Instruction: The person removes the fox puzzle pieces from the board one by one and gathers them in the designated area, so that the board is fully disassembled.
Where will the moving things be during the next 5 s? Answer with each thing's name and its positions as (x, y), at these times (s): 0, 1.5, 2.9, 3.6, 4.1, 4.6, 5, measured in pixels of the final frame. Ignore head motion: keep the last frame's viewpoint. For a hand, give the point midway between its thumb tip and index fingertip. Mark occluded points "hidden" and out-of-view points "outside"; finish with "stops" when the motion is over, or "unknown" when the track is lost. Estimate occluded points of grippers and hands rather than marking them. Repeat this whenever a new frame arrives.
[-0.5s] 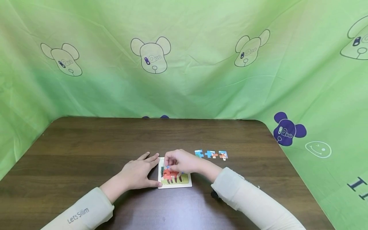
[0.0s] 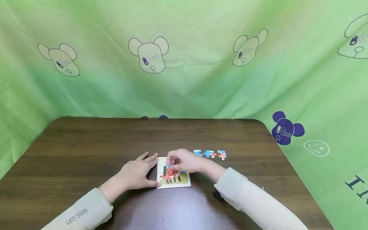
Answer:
puzzle piece with orange fox tail and dark green edge: (168, 171) (195, 163) (202, 169) stops
right hand: (180, 168) (207, 160) (214, 162) (189, 167) (184, 169) stops

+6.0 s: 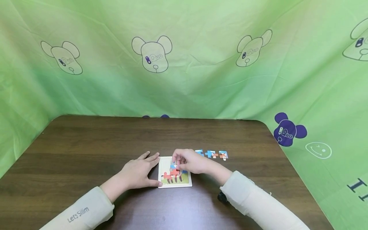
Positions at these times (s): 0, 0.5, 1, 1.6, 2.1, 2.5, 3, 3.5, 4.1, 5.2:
puzzle piece with orange fox body and blue sky: (175, 170) (174, 170) (176, 170) (181, 170) (190, 167) (199, 166) (211, 167) (216, 169) (216, 169) hidden
right hand: (185, 166) (183, 165) (186, 165) (193, 165) (200, 161) (210, 159) (222, 161) (227, 162) (227, 162) (203, 164)

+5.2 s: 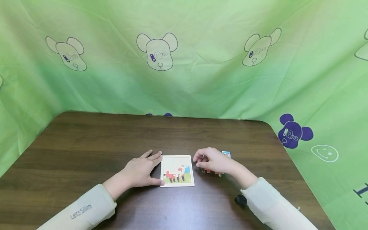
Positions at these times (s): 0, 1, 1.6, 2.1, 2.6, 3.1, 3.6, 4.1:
puzzle piece with white fox chest and blue edge: (185, 169) (185, 169) (186, 169) (186, 168) (186, 167) (189, 168) (200, 167) (211, 166)
right hand: (207, 164) (193, 171) (194, 171) (195, 167) (196, 166) (200, 166) (209, 165) (219, 164)

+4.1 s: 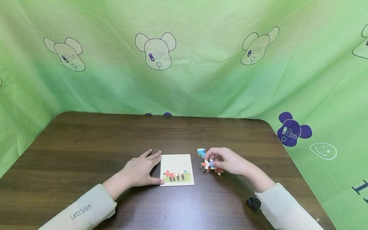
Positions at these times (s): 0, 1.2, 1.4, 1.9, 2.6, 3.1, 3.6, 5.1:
puzzle piece with white fox chest and blue edge: (210, 165) (231, 167) stops
right hand: (219, 163) (240, 165) (241, 165) (241, 165) (234, 161) (212, 158) (194, 161) (179, 177)

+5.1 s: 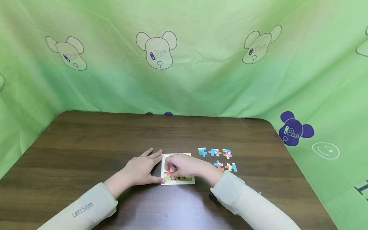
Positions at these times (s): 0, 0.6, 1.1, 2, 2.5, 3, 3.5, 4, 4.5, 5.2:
green corner puzzle piece with orange tab: (168, 176) (168, 175) (169, 175) (173, 170) (183, 170) (194, 171) (205, 178) (208, 181) stops
right hand: (180, 176) (179, 175) (179, 172) (183, 166) (193, 166) (205, 167) (216, 174) (219, 176) (219, 175) (209, 171)

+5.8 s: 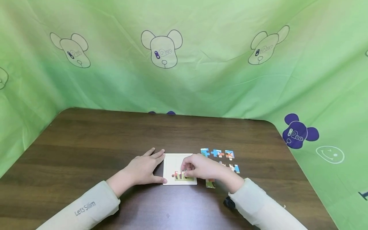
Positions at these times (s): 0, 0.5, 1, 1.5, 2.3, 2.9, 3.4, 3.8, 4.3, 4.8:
green puzzle piece with dark fox legs: (179, 176) (179, 176) (179, 176) (179, 177) (180, 179) (187, 178) (198, 175) (207, 173) (219, 176) (224, 182)
right hand: (194, 174) (195, 177) (195, 176) (195, 176) (195, 178) (201, 176) (211, 174) (221, 172) (232, 175) (238, 180)

